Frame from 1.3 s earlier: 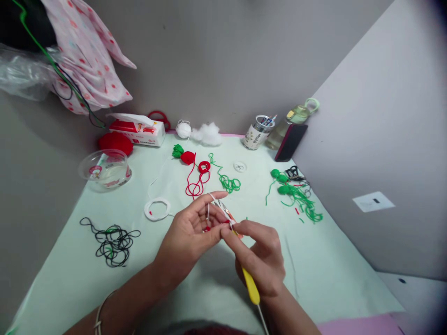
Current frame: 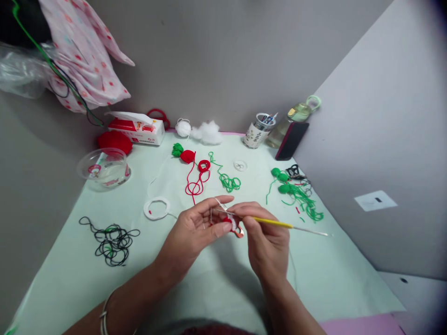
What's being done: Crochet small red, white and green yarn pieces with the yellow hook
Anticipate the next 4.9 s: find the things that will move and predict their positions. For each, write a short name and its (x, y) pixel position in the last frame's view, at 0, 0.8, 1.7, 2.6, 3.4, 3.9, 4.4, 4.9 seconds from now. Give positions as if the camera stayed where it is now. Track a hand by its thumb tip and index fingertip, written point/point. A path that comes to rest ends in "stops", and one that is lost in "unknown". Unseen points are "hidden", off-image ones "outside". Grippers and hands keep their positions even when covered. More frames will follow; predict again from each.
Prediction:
yellow crochet hook: (274, 222) (247, 275) (275, 216) (286, 255) (280, 223) (291, 222) (273, 216) (268, 207)
red and white crochet piece: (229, 223) (225, 219) (225, 222) (222, 220) (225, 223) (219, 221) (225, 218) (226, 216)
left hand: (234, 221)/(233, 200) (232, 217)/(231, 196) (229, 214)/(230, 201) (230, 217)/(229, 199) (232, 219)/(231, 200) (227, 211)/(230, 202) (232, 216)/(228, 195) (230, 210)/(232, 198)
right hand: (244, 214)/(236, 213) (232, 233)/(219, 226) (250, 212)/(238, 212) (249, 233)/(234, 229) (253, 216)/(241, 217) (253, 215)/(242, 213) (246, 212)/(237, 210) (250, 205)/(242, 207)

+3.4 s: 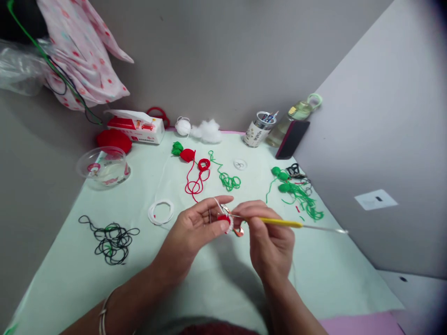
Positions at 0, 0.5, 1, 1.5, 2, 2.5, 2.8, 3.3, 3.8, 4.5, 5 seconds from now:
yellow crochet hook: (281, 222) (292, 221) (273, 215) (269, 206) (288, 227) (262, 265) (277, 223) (279, 214) (269, 205) (244, 266) (278, 222)
left hand: (232, 218)/(231, 199) (227, 210)/(230, 201) (232, 215)/(228, 194) (230, 209)/(232, 197) (225, 208)/(231, 197) (232, 214)/(234, 199) (235, 219)/(234, 198) (229, 211)/(229, 196) (228, 213)/(230, 199) (230, 213)/(226, 190) (234, 216)/(232, 196)
right hand: (253, 215)/(241, 216) (253, 214)/(242, 212) (246, 211)/(237, 209) (250, 204)/(242, 206) (256, 219)/(242, 217) (238, 228)/(227, 222) (250, 214)/(239, 214) (251, 211)/(240, 210) (253, 202)/(244, 207) (232, 230)/(219, 221) (245, 216)/(234, 213)

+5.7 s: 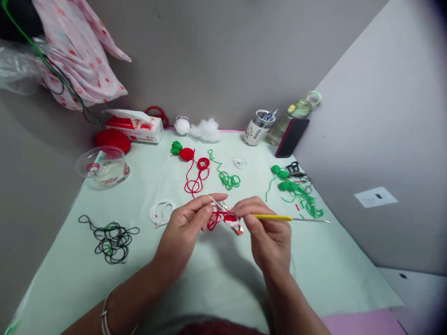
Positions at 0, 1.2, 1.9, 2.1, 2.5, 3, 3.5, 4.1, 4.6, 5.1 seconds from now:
yellow crochet hook: (274, 218) (267, 216) (265, 210) (263, 223) (238, 250) (220, 238) (214, 234) (204, 224) (214, 223) (213, 224)
red and white crochet piece: (228, 220) (226, 221) (224, 217) (222, 214) (217, 209) (216, 209) (203, 206) (193, 197) (198, 199) (198, 198)
orange thread snips: (236, 226) (236, 226) (236, 226) (236, 226) (236, 226) (236, 226) (232, 204) (234, 203) (216, 209) (218, 207)
left hand: (216, 201)/(225, 195) (233, 219)/(232, 195) (227, 213)/(222, 192) (225, 209)/(220, 191) (223, 200)/(219, 193) (216, 201)/(213, 190) (210, 194)/(202, 190) (197, 187)/(188, 182) (199, 188)/(188, 187) (200, 189)/(189, 187)
right hand: (246, 213)/(235, 216) (243, 210)/(234, 209) (238, 207)/(231, 207) (234, 212)/(226, 211) (226, 223)/(216, 209) (220, 208)/(216, 205) (226, 201)/(227, 202) (238, 200)/(224, 196) (217, 210)/(203, 210) (221, 208)/(205, 210)

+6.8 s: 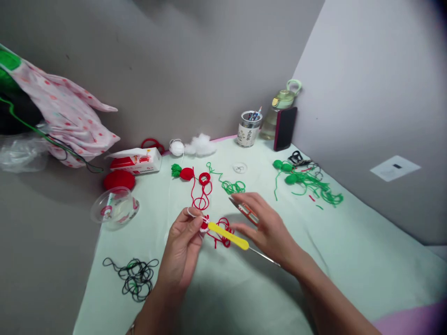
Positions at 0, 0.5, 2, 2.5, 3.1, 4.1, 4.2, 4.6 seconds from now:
yellow crochet hook: (230, 236) (252, 233) (262, 212) (276, 240) (265, 227) (268, 215) (275, 226) (252, 277)
red and white crochet piece: (204, 224) (222, 233) stops
orange thread snips: (244, 211) (226, 224) stops
left hand: (204, 215)/(197, 216) (227, 226)/(221, 210) (222, 227)/(220, 207) (221, 227)/(217, 209) (224, 229)/(223, 208) (223, 226)/(222, 210) (223, 228)/(220, 209) (226, 226)/(225, 208)
right hand: (231, 224)/(231, 200) (228, 229)/(225, 226) (245, 212)/(237, 219) (245, 232)/(228, 237) (241, 223)/(228, 227) (250, 217)/(237, 222) (250, 224)/(234, 227) (236, 240)/(218, 237)

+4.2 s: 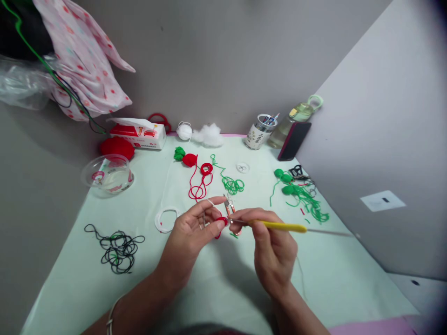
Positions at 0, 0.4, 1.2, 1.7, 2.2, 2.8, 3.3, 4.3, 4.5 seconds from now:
yellow crochet hook: (283, 226) (249, 269) (276, 215) (281, 222) (278, 248) (277, 228) (271, 225) (273, 227) (256, 254)
right hand: (255, 220)/(241, 218) (236, 232)/(222, 225) (251, 215)/(238, 215) (254, 218)/(239, 220) (244, 232)/(228, 227) (242, 222)/(231, 219) (247, 215)/(237, 215) (248, 218)/(236, 218) (235, 226)/(224, 219)

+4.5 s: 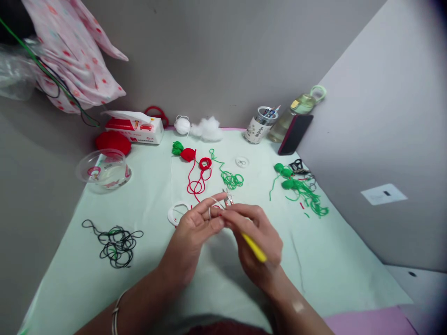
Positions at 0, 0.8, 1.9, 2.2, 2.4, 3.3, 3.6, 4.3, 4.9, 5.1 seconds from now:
yellow crochet hook: (254, 248) (281, 225) (270, 215) (274, 204) (278, 234) (284, 213) (274, 207) (270, 217) (281, 210) (284, 215)
right hand: (233, 220)/(222, 213) (247, 219)/(233, 216) (247, 209)/(236, 209) (258, 205)/(243, 210) (244, 223)/(229, 217) (251, 211)/(240, 210) (251, 207)/(239, 208) (246, 211)/(234, 213) (259, 208)/(244, 211) (257, 213)/(243, 216)

